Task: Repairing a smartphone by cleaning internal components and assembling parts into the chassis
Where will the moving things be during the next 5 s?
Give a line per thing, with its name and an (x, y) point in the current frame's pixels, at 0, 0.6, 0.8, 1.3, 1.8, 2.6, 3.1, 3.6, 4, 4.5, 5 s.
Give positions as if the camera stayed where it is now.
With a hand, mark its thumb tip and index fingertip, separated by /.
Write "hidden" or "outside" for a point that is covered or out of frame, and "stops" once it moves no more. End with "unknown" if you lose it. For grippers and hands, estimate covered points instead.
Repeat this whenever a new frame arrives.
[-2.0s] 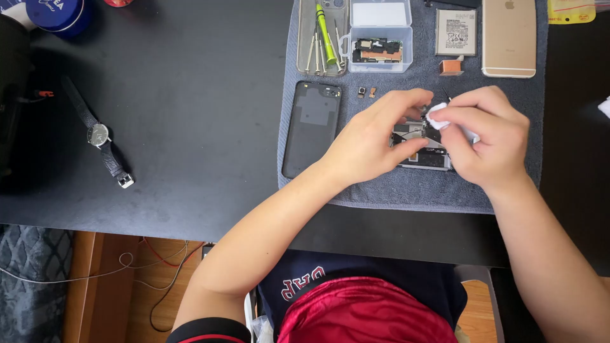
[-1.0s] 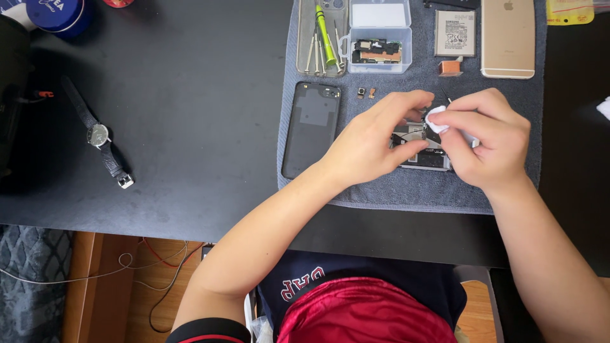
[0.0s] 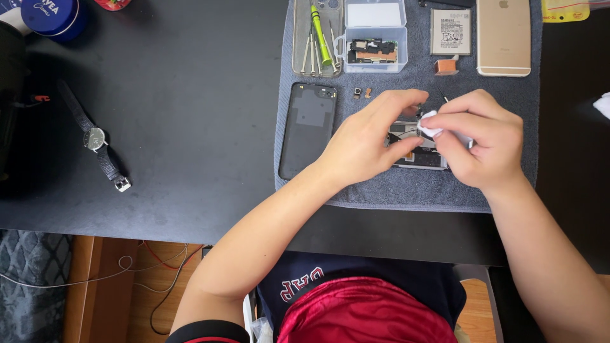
white cleaning wipe: (431, 125) (431, 130) (430, 131) (432, 129) (443, 94) (438, 101) stops
small blue circuit board: (418, 114) (418, 115) (417, 115) (418, 115) (405, 105) (410, 112) (421, 115) (420, 116) (424, 118) (430, 121) (423, 122)
left hand: (417, 141)/(423, 98) (419, 140)/(421, 97) (421, 138)/(421, 97) (418, 140)/(422, 96) (406, 124)/(409, 86) (407, 132)/(413, 96) (411, 135)/(420, 102) (414, 133)/(420, 99) (420, 138)/(416, 110) (415, 129)/(413, 126) (410, 129)/(409, 122)
right hand: (440, 121)/(425, 125) (437, 126)/(425, 131) (435, 127)/(424, 132) (439, 127)/(426, 132) (450, 98)/(449, 97) (415, 121)/(416, 117) (426, 121)/(429, 123) (434, 128)/(441, 94) (434, 117)/(429, 121) (428, 125)/(438, 106) (416, 135)/(436, 104)

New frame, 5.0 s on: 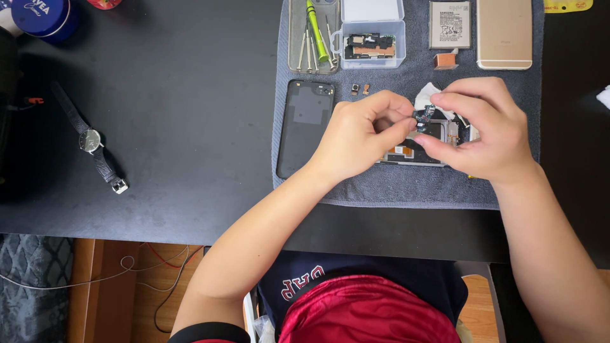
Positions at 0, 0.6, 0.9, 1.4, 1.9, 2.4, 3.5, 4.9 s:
small blue circuit board: (423, 118) (470, 136) (461, 149) (456, 150) (455, 151) (457, 152) (451, 156) (445, 165)
left hand: (410, 126)/(408, 119) (409, 150)/(413, 133) (407, 146)/(410, 129) (411, 157)/(417, 143) (411, 157)/(416, 143) (409, 157)/(414, 145) (434, 159)/(435, 163) (430, 171)/(424, 179)
right hand: (416, 132)/(436, 99) (475, 157)/(471, 121) (465, 172)/(461, 135) (460, 173)/(457, 138) (466, 166)/(459, 137) (461, 170)/(463, 138) (466, 168)/(473, 158) (448, 177)/(449, 159)

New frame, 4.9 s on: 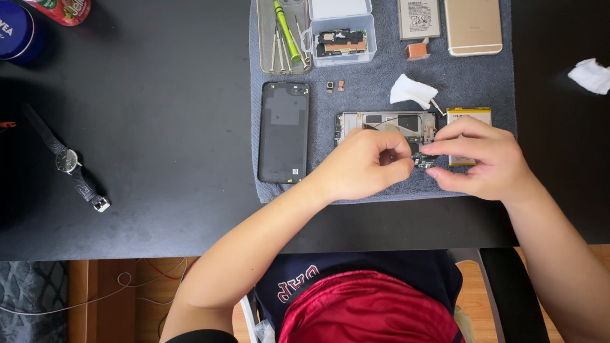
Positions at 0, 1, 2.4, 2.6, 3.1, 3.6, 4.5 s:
small blue circuit board: (422, 155) (430, 147) stops
left hand: (407, 164)/(402, 171) (420, 154)/(398, 173) (405, 160)/(403, 155) (407, 160)/(404, 155) (414, 175)/(423, 146) (418, 167)/(417, 152) (414, 164)/(420, 149)
right hand: (427, 167)/(426, 149) (421, 157)/(433, 126) (437, 161)/(438, 133) (440, 162)/(438, 135) (439, 155)/(437, 136) stops

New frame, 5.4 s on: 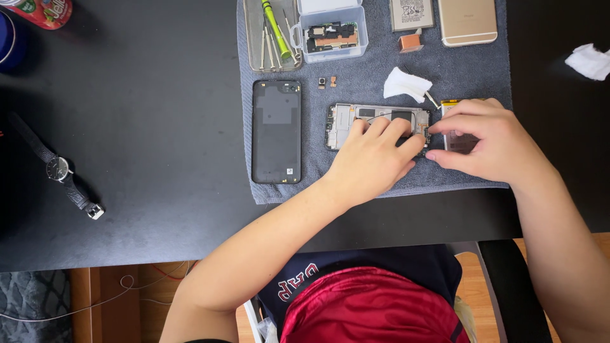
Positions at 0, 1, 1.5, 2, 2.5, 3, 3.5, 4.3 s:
small blue circuit board: (423, 140) (410, 157) (391, 163) stops
open phone chassis: (377, 129) (369, 130) (360, 124) stops
left hand: (411, 160)/(412, 143) (399, 168)/(403, 152) (377, 157)/(381, 159) (378, 157)/(372, 164) (374, 167)/(374, 174) (371, 168)/(372, 175) (369, 171)/(366, 179) (375, 177)/(362, 182)
right hand: (430, 157)/(432, 134) (422, 158)/(419, 151) (404, 160)/(401, 155) (403, 164)/(400, 162) (402, 164)/(396, 161) stops

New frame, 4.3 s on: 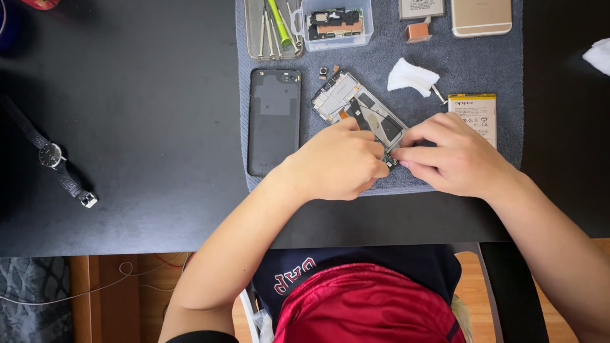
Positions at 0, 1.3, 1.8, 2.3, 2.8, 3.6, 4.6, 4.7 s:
left hand: (376, 173)/(362, 177) (372, 163)/(358, 168) (373, 162)/(363, 166) (372, 162)/(366, 167) (370, 161)/(361, 167) (369, 159)/(358, 166) (371, 154)/(359, 163) (374, 156)/(362, 164)

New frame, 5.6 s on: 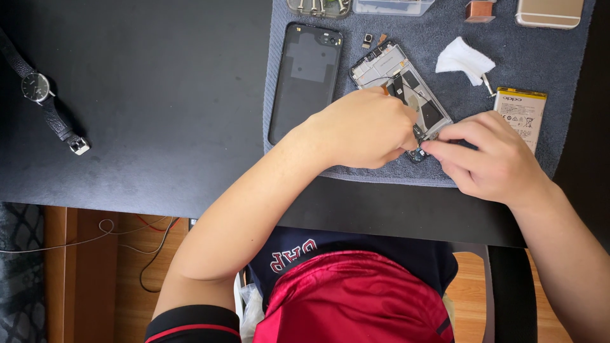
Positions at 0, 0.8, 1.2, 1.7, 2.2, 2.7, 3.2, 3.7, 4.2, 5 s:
left hand: (402, 143)/(394, 153) (404, 144)/(398, 152) (404, 142)/(391, 147) stops

